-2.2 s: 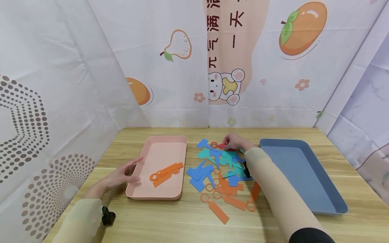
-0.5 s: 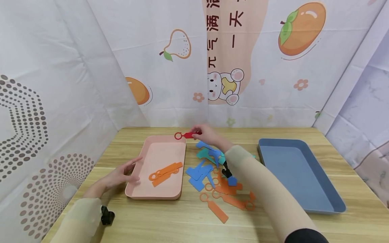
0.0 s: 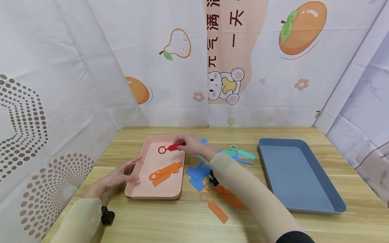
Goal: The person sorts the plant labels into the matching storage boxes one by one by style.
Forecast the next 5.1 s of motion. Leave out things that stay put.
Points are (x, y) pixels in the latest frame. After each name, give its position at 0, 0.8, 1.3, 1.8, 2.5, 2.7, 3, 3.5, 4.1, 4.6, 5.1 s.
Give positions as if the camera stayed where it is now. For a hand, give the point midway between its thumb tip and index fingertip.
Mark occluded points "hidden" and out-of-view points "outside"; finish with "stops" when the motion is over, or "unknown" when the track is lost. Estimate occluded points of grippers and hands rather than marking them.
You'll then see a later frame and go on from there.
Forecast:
red ring-top plant label: (172, 148) (166, 167) stops
right hand: (173, 148) (167, 167) (167, 164) (183, 146) (217, 146) (226, 148) (237, 150) (241, 155) (242, 155) (243, 156) (241, 151)

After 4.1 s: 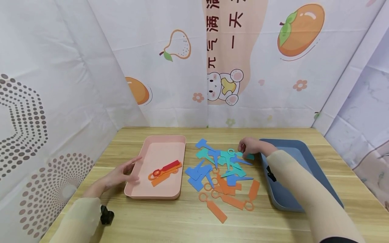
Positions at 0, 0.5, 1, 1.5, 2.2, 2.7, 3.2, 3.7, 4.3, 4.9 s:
teal ring-top plant label: (241, 155) (241, 155) (240, 152) (237, 141) (207, 140) (180, 149) (163, 161) (164, 166) stops
right hand: (241, 156) (242, 156) (240, 151) (235, 139) (205, 140) (178, 149) (162, 160) (163, 166) (173, 151) (200, 156)

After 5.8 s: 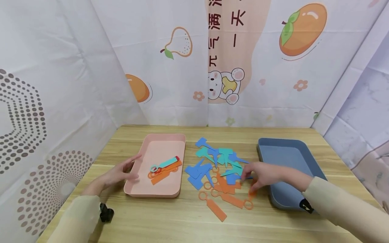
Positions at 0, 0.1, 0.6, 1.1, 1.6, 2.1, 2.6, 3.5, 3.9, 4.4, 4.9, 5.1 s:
orange ring-top plant label: (252, 192) (252, 191) (251, 191) (249, 190) (249, 188) (249, 188) (249, 188) (243, 169) (223, 156) (192, 151) (174, 151) (169, 156)
right hand: (246, 188) (248, 191) (251, 195) (250, 193) (248, 192) (248, 192) (249, 192) (240, 171) (219, 158) (188, 151) (169, 151) (164, 156)

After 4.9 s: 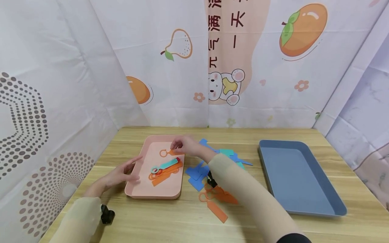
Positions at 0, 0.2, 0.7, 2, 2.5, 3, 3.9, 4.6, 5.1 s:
orange ring-top plant label: (174, 153) (170, 157) (164, 168) (169, 168) stops
orange ring-top plant label: (223, 183) (223, 183) (223, 183) (223, 183) (223, 183) (223, 183) (227, 181) (228, 178) (225, 165)
right hand: (170, 152) (165, 157) (159, 168) (185, 157) (214, 175) (222, 182) (225, 182) (225, 180) (218, 168)

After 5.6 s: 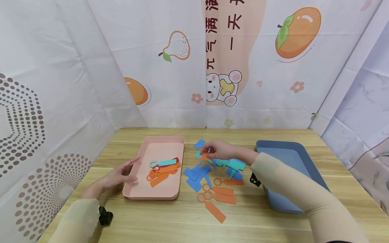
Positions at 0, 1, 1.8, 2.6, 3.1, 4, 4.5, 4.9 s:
orange ring-top plant label: (208, 158) (169, 159) (163, 171) stops
right hand: (202, 158) (164, 160) (159, 171) (175, 155) (200, 163) (227, 184) (228, 185) (226, 182)

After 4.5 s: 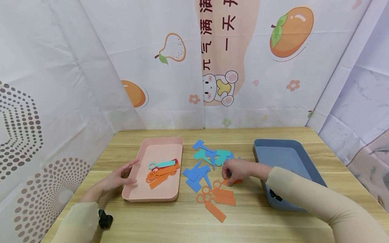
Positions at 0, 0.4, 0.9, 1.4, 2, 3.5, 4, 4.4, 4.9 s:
orange ring-top plant label: (229, 182) (229, 180) (224, 175) (215, 166) (186, 157) (162, 172) stops
right hand: (227, 184) (225, 182) (219, 174) (209, 164) (181, 157) (158, 172) (158, 171) (170, 162) (194, 168)

